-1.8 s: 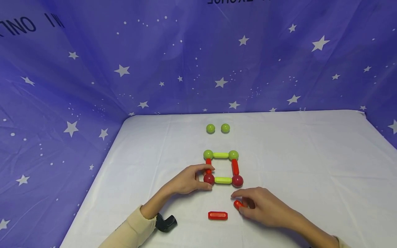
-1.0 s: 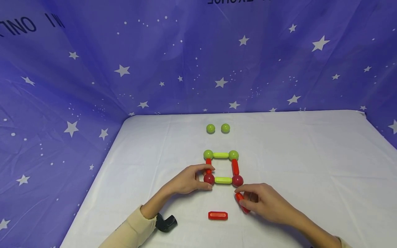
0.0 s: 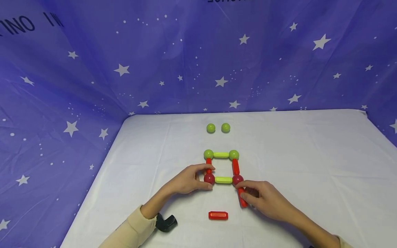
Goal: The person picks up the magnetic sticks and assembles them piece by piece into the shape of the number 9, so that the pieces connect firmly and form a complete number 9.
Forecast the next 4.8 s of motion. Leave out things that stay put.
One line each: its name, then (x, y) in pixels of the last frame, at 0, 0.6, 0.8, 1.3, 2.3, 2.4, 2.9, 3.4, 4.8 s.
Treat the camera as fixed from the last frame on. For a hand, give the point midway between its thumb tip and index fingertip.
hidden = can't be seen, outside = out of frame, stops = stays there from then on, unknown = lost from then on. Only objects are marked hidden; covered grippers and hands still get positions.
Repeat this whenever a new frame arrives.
right hand: (238, 194) (235, 195) (236, 195) (236, 195) (236, 195) (236, 195) (240, 170) (234, 134) (226, 126)

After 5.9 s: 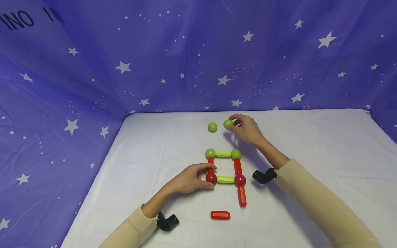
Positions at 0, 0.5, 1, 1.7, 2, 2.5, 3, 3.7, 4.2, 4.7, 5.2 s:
green magnetic ball: (228, 125) (228, 131) (228, 138) (231, 152) (233, 156) (236, 161) (239, 167) (243, 188) (245, 199) (247, 209) (247, 214)
right hand: (227, 124) (227, 131) (227, 138) (230, 152) (233, 157) (235, 162) (238, 168) (242, 190) (245, 201) (246, 209) (246, 215)

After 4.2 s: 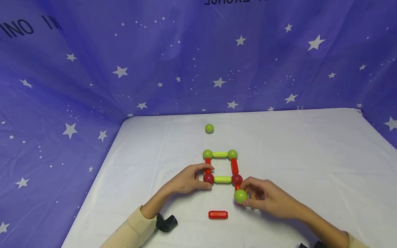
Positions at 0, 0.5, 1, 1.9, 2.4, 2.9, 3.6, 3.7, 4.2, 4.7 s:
green magnetic ball: (241, 197) (242, 206) (243, 211) stops
left hand: (212, 180) (211, 180) (211, 180) (211, 180) (212, 180) (212, 180) (211, 179) (211, 178) (208, 179) (217, 212)
right hand: (241, 199) (242, 207) (242, 213) (241, 215) stops

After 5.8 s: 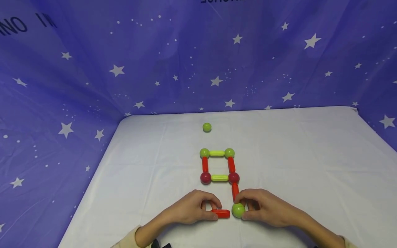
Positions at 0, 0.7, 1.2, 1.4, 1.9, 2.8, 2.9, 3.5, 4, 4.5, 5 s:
left hand: (219, 215) (220, 212) (219, 213) (219, 213) (219, 214) (219, 213) (219, 212) (214, 165) (205, 136) (203, 124) (205, 124)

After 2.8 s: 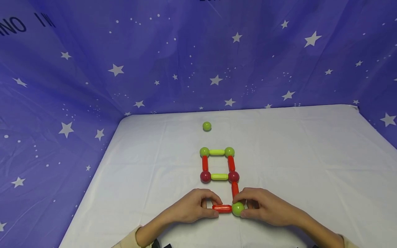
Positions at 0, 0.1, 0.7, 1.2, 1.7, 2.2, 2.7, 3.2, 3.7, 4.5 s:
green magnetic ball: (207, 126) (207, 126) (207, 126) (207, 126) (207, 126) (207, 126) (207, 127) (206, 127) (204, 127) (203, 142)
left hand: (219, 212) (219, 210) (214, 164) (205, 135) (203, 123) (205, 123) (207, 126) (206, 126) (203, 127) (201, 140)

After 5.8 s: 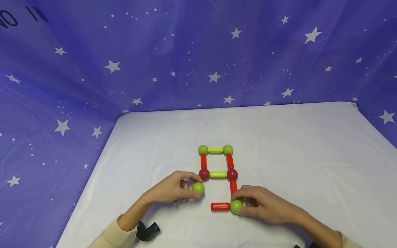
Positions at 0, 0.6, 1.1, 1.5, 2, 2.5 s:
green magnetic ball: (198, 189) (204, 206) stops
left hand: (200, 192) (205, 210) stops

